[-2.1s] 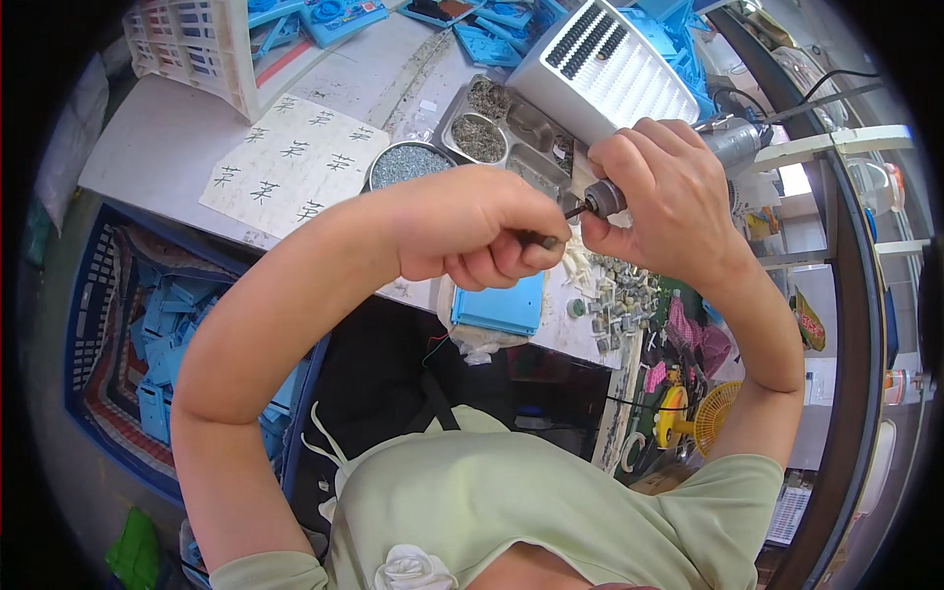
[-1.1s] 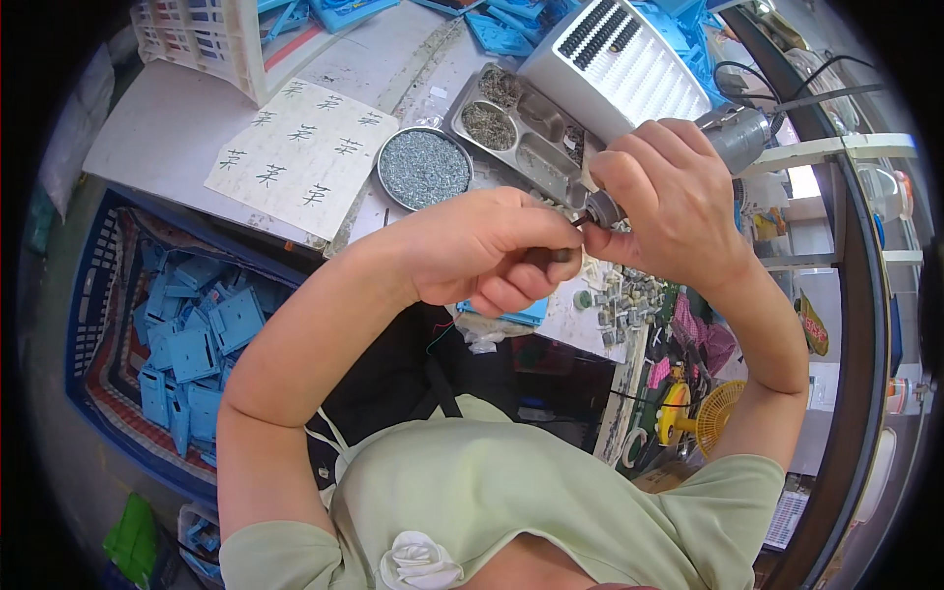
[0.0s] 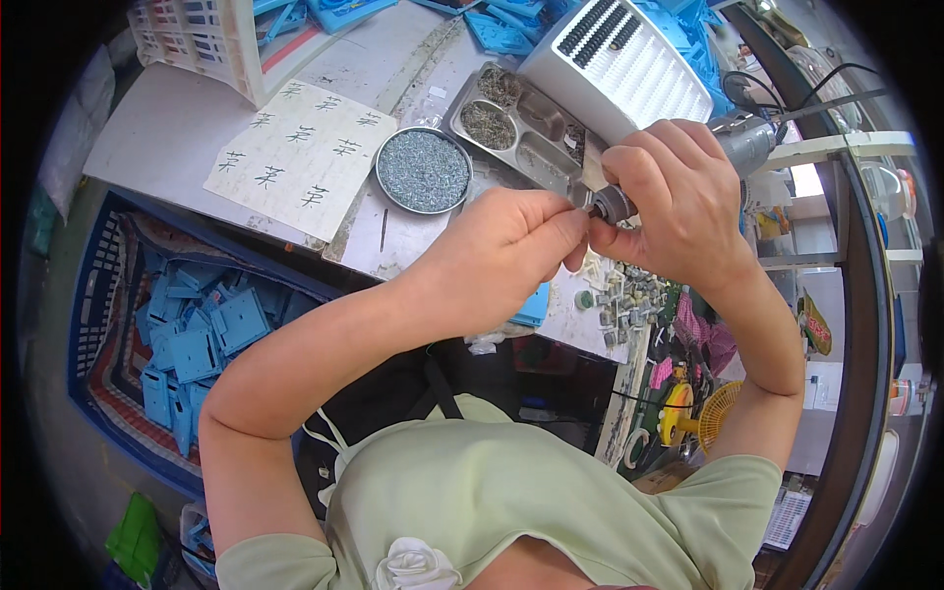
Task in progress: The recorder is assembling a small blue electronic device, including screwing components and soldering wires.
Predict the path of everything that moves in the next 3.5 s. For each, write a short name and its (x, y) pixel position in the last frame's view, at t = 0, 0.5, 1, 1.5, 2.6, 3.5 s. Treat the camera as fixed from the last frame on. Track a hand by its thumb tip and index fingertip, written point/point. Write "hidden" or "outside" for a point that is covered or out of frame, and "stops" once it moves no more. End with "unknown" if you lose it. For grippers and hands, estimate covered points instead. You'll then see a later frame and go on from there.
gray electric screwdriver: (726, 149) (729, 152) (730, 152) (701, 165) (708, 177) (720, 193)
left hand: (583, 221)/(569, 265) (578, 224)/(564, 232) (582, 222)/(571, 235) (485, 184)/(530, 219) (517, 264)/(531, 259) (561, 244)/(564, 280)
right hand: (594, 219)/(612, 167) (585, 219)/(619, 170) (601, 216)/(623, 171) (578, 209)/(590, 186) (591, 220)/(599, 204) (613, 238)/(618, 229)

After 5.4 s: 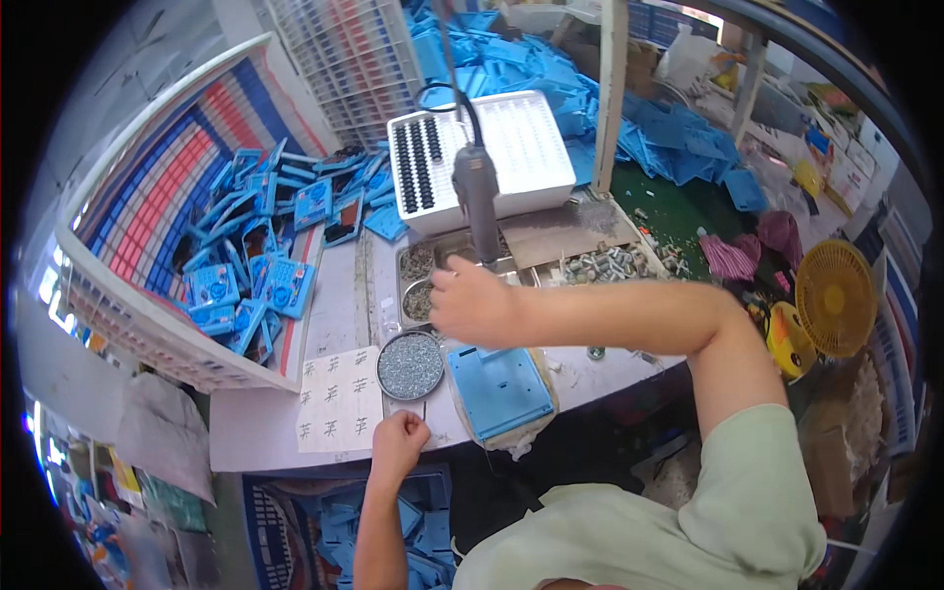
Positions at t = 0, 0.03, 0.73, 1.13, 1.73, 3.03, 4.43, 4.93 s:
gray electric screwdriver: (476, 192) (476, 192) (476, 192) (476, 192) (476, 192) (547, 249) (523, 298) (512, 297)
left hand: (420, 424)/(415, 424) (425, 422)/(422, 422) (544, 419)/(544, 406) (527, 422)/(528, 416) (471, 428)/(472, 427) (429, 382)/(424, 373) (521, 399)/(505, 392) (535, 383)/(509, 362)
right hand: (470, 319)/(466, 306) (461, 338)/(457, 324) (742, 415)/(747, 411) (778, 406)/(782, 398) (504, 186)/(500, 163) (520, 239)/(515, 221) (540, 306)/(521, 289) (525, 313)/(503, 298)

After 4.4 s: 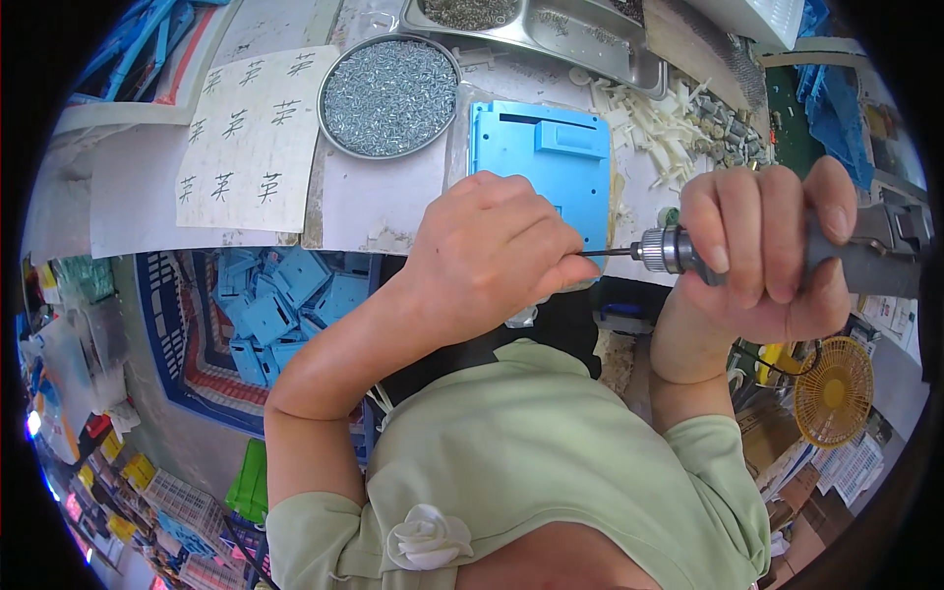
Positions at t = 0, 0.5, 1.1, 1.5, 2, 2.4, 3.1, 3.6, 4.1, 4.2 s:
gray electric screwdriver: (826, 251) (830, 241) (826, 244) (811, 278) (760, 338) (723, 370) (767, 238) (776, 124) (788, 105) (812, 156)
left hand: (577, 271)/(563, 251) (625, 275)/(617, 224) (402, 120)/(391, 110) (399, 107)/(381, 104) (550, 236)/(528, 225) (549, 245)/(542, 232) (550, 249)/(551, 234) (546, 252)/(550, 235) (553, 249)/(554, 233) (551, 236)/(549, 220)
right hand: (831, 296)/(838, 234) (797, 263)/(797, 196) (795, 262)/(798, 196) (767, 282)/(772, 226) (687, 340)/(713, 299) (638, 365)/(668, 328) (668, 243)/(698, 222) (688, 87)/(698, 94) (767, 111)/(764, 78) (818, 207)/(799, 142)

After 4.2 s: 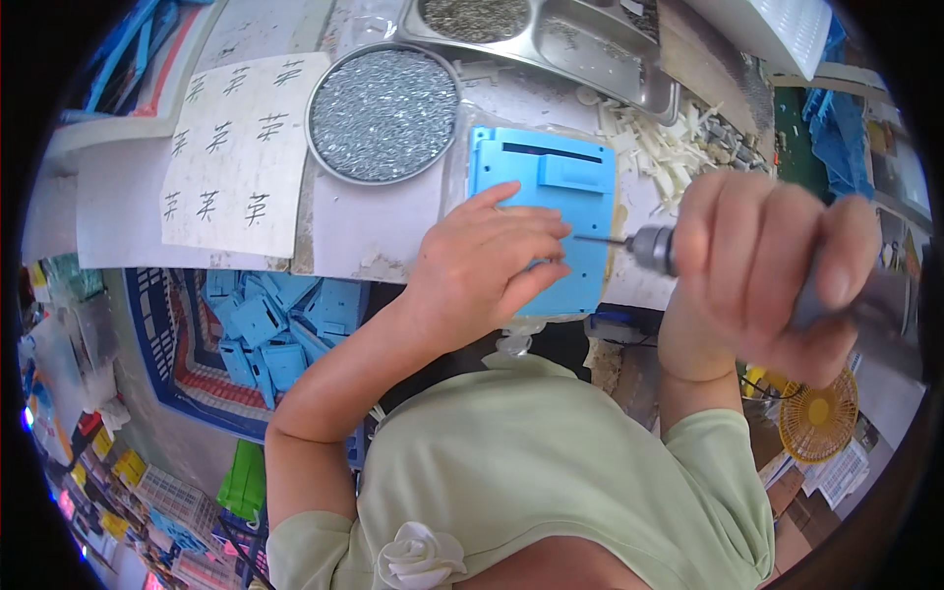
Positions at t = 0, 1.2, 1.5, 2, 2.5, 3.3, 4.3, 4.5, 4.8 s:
gray electric screwdriver: (841, 295) (619, 52) (610, 55) (603, 132) (595, 355) (407, 431) (451, 545) (441, 534) (609, 486)
left hand: (550, 271)/(550, 257) (396, 128)/(389, 127) (410, 135)/(397, 145) (453, 185)/(455, 177) (470, 217)/(468, 215) (399, 122)/(389, 124) (444, 282)/(495, 255) (459, 279)/(500, 246) (454, 273)/(496, 248)
right hand: (829, 330)/(831, 266) (566, 57)/(558, 50) (533, 50)/(546, 52) (562, 113)/(552, 85) (673, 308)/(579, 217) (427, 331)/(480, 282) (512, 463)/(529, 368) (446, 420)/(485, 364) (538, 365)/(557, 341)

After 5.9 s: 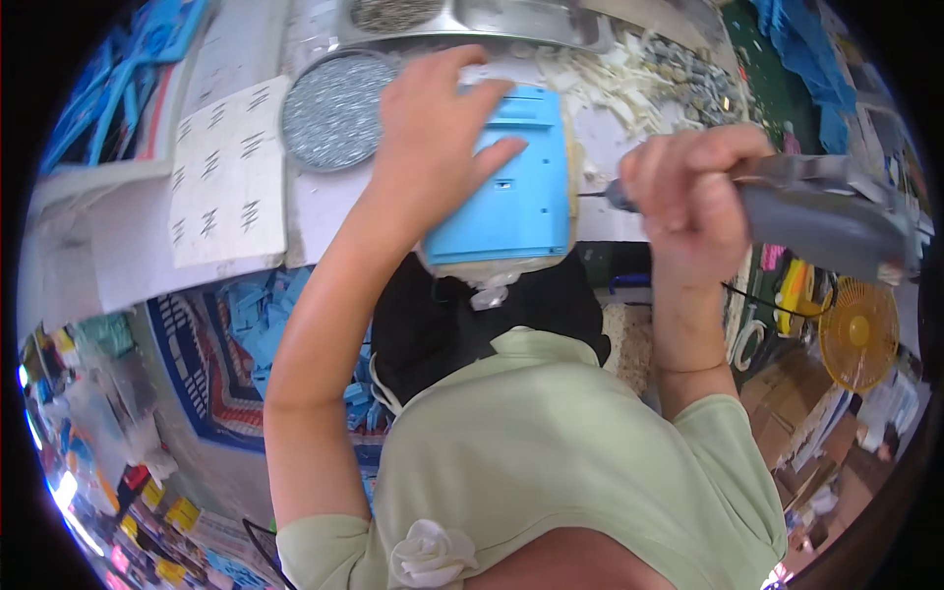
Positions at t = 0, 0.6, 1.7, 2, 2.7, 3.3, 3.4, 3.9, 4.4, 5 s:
gray electric screwdriver: (782, 209) (765, 23) hidden hidden hidden hidden hidden hidden hidden hidden
closed blue plastic device: (501, 180) (328, 363) hidden hidden hidden hidden hidden hidden hidden hidden
open blue device with circuit board and wires: hidden hidden hidden (469, 124) (496, 174) stops
left hand: (512, 146)/(516, 104) (322, 370)/(324, 380) unknown
right hand: (711, 181)/(707, 143) (697, 10)/outside (489, 119)/(441, 65) (555, 104)/(497, 110) (556, 159)/(570, 156) (592, 155)/(579, 140) (607, 221)/(592, 202) (529, 267)/(533, 243) (533, 199)/(542, 195) (561, 204)/(554, 188)

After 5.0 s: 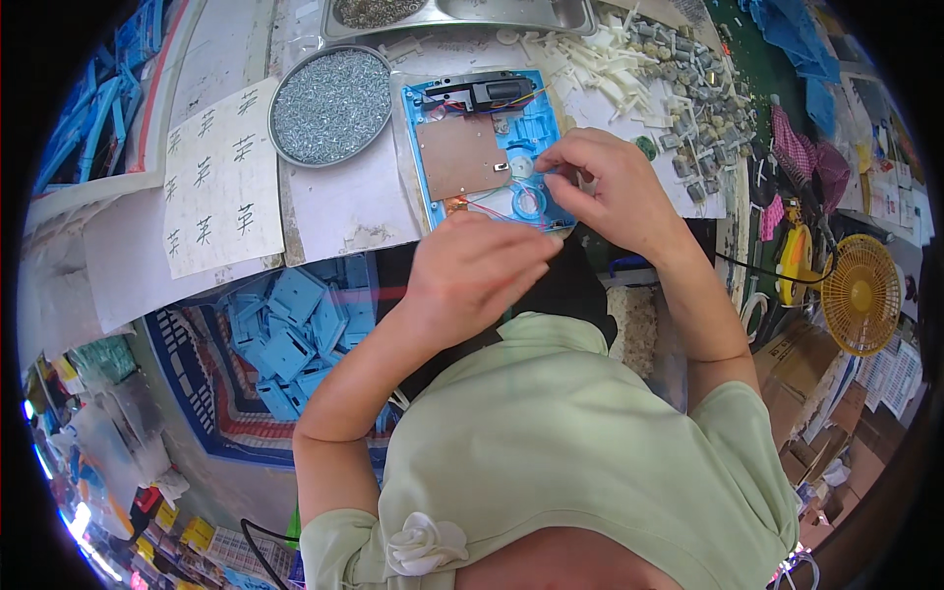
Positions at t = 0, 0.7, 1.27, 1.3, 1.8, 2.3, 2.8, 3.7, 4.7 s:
left hand: (531, 263)/(547, 243) (509, 273)/(520, 255) (483, 268)/(493, 260) (478, 267)/(490, 258) (459, 309)/(473, 302) (436, 281)/(439, 275) (465, 313)/(460, 314) (452, 267)/(447, 252) (447, 266)/(452, 247)
right hand: (556, 182)/(547, 168) (521, 202)/(535, 185) (505, 176)/(516, 172) (502, 175)/(514, 169) (487, 168)/(499, 163) (503, 252)/(511, 230) (489, 275)/(463, 242) (572, 148)/(579, 129) unknown

